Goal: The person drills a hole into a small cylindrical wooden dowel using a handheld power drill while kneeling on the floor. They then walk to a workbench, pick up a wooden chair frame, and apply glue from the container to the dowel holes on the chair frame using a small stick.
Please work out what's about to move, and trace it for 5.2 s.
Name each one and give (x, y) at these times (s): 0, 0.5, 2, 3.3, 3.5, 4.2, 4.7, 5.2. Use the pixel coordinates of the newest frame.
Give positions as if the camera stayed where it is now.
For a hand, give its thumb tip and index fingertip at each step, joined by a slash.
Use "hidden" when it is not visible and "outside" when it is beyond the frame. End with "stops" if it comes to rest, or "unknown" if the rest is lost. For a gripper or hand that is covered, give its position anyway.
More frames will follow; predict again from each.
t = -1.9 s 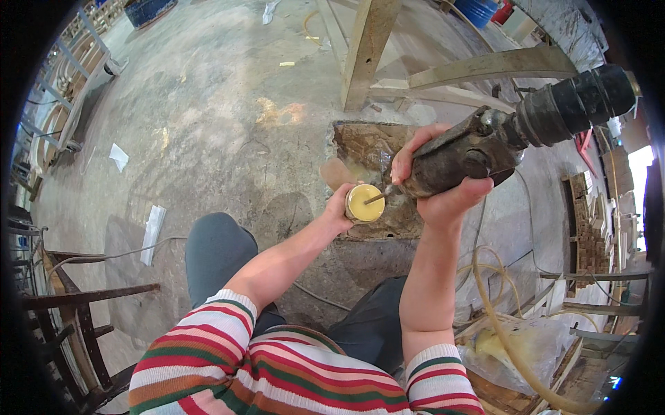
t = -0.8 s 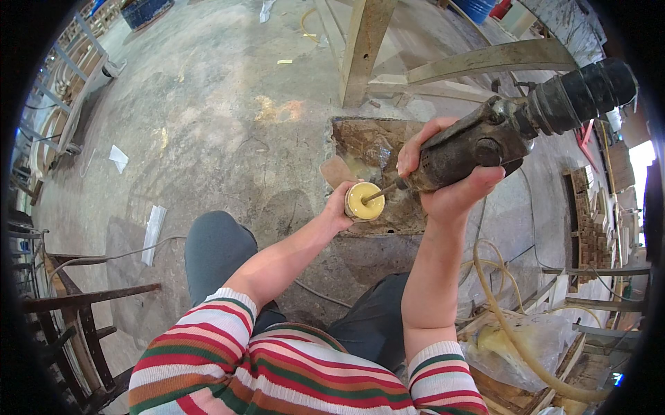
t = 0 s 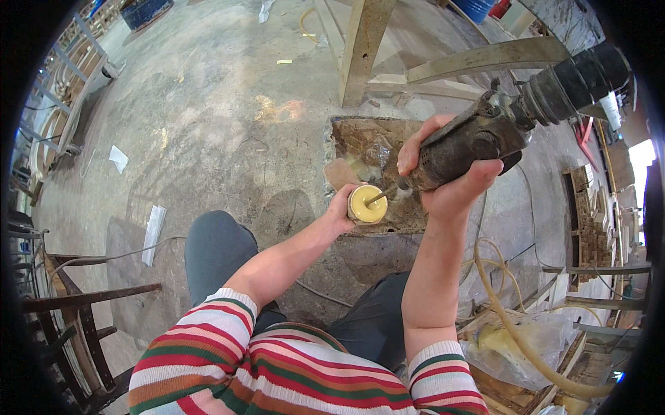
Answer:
dark pneumatic drill with mixing rod: (483, 137) (487, 140) (485, 140) (489, 141) (492, 141) stops
right hand: (507, 171)/(426, 128) (511, 175)/(430, 130) (509, 176)/(435, 117) (518, 179)/(431, 130) (522, 181)/(430, 123) (523, 186)/(434, 127) stops

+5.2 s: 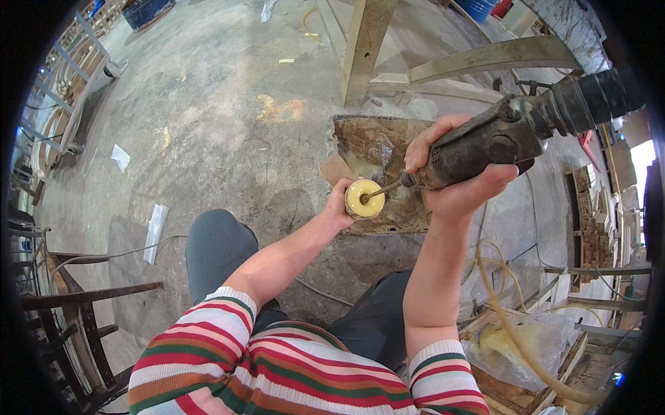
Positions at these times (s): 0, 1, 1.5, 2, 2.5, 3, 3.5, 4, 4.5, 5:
right hand: (525, 179)/(436, 127) (525, 176)/(434, 128) (526, 178)/(435, 128) (522, 176)/(434, 129) (517, 177)/(424, 125) (506, 175)/(437, 122) (519, 174)/(433, 123) (522, 182)/(428, 123) (517, 184)/(442, 126) (536, 193)/(442, 126)

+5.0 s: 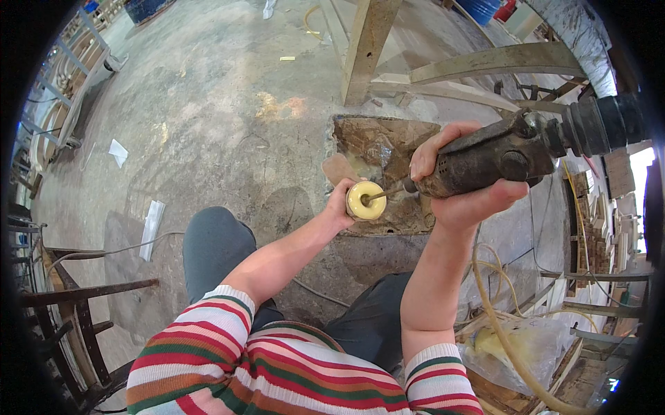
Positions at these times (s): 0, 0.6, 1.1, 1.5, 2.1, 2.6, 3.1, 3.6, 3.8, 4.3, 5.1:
dark pneumatic drill with mixing rod: (507, 155) (501, 147) (492, 153) (485, 157) (494, 157) (491, 151) (485, 155) (494, 158) stops
right hand: (539, 203)/(445, 131) (522, 186)/(441, 128) (524, 196)/(430, 132) (520, 212)/(428, 134) (533, 215)/(441, 138) (529, 205)/(439, 133) (522, 209)/(429, 131) (532, 210)/(440, 132) (532, 213)/(439, 134) (533, 215)/(439, 134) (531, 221)/(435, 132)

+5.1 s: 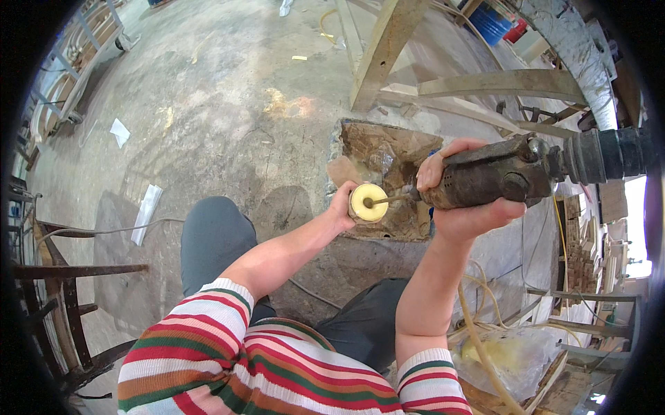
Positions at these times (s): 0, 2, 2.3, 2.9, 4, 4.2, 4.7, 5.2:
dark pneumatic drill with mixing rod: (505, 171) (509, 167) (507, 168) (503, 166) (484, 151) stops
right hand: (531, 224)/(450, 142) (534, 210)/(459, 147) (531, 208)/(454, 146) (527, 212)/(454, 144) (501, 185)/(436, 134) (504, 188)/(437, 138) (500, 184)/(439, 140) (511, 189)/(441, 140)

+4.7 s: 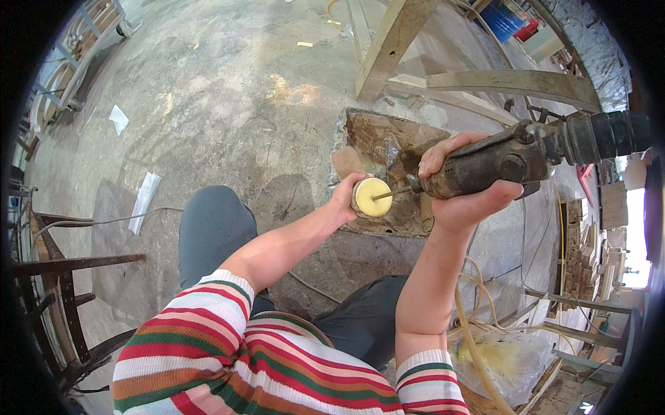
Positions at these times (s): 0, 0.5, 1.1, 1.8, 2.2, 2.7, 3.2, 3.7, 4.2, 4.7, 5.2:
right hand: (519, 196)/(454, 139) (529, 201)/(456, 140) (532, 200)/(459, 137) (528, 194)/(458, 136) (518, 191)/(460, 135) (519, 194)/(460, 139) unknown

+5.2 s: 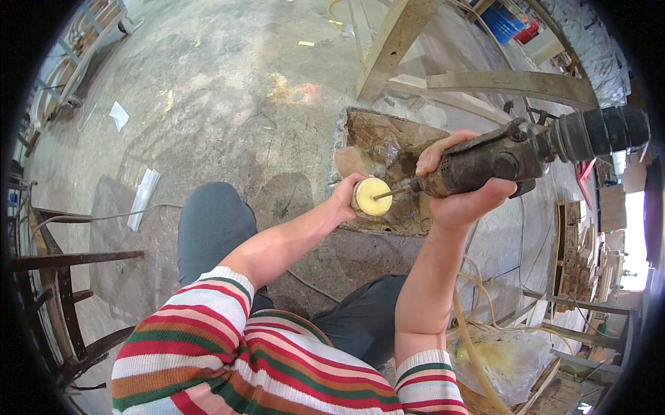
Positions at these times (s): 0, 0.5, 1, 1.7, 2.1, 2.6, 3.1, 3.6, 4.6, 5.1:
dark pneumatic drill with mixing rod: (498, 158) (503, 160) (503, 161) (507, 163) (511, 164) (505, 163) (509, 165) (511, 167) (514, 167) (517, 169)
right hand: (520, 195)/(450, 133) (520, 194)/(457, 133) (511, 192)/(459, 134) (531, 206)/(454, 136) (534, 205)/(455, 137) (525, 201)/(446, 138) (526, 207)/(446, 138) (531, 208)/(454, 136) (528, 203)/(458, 132) (526, 204)/(456, 133)

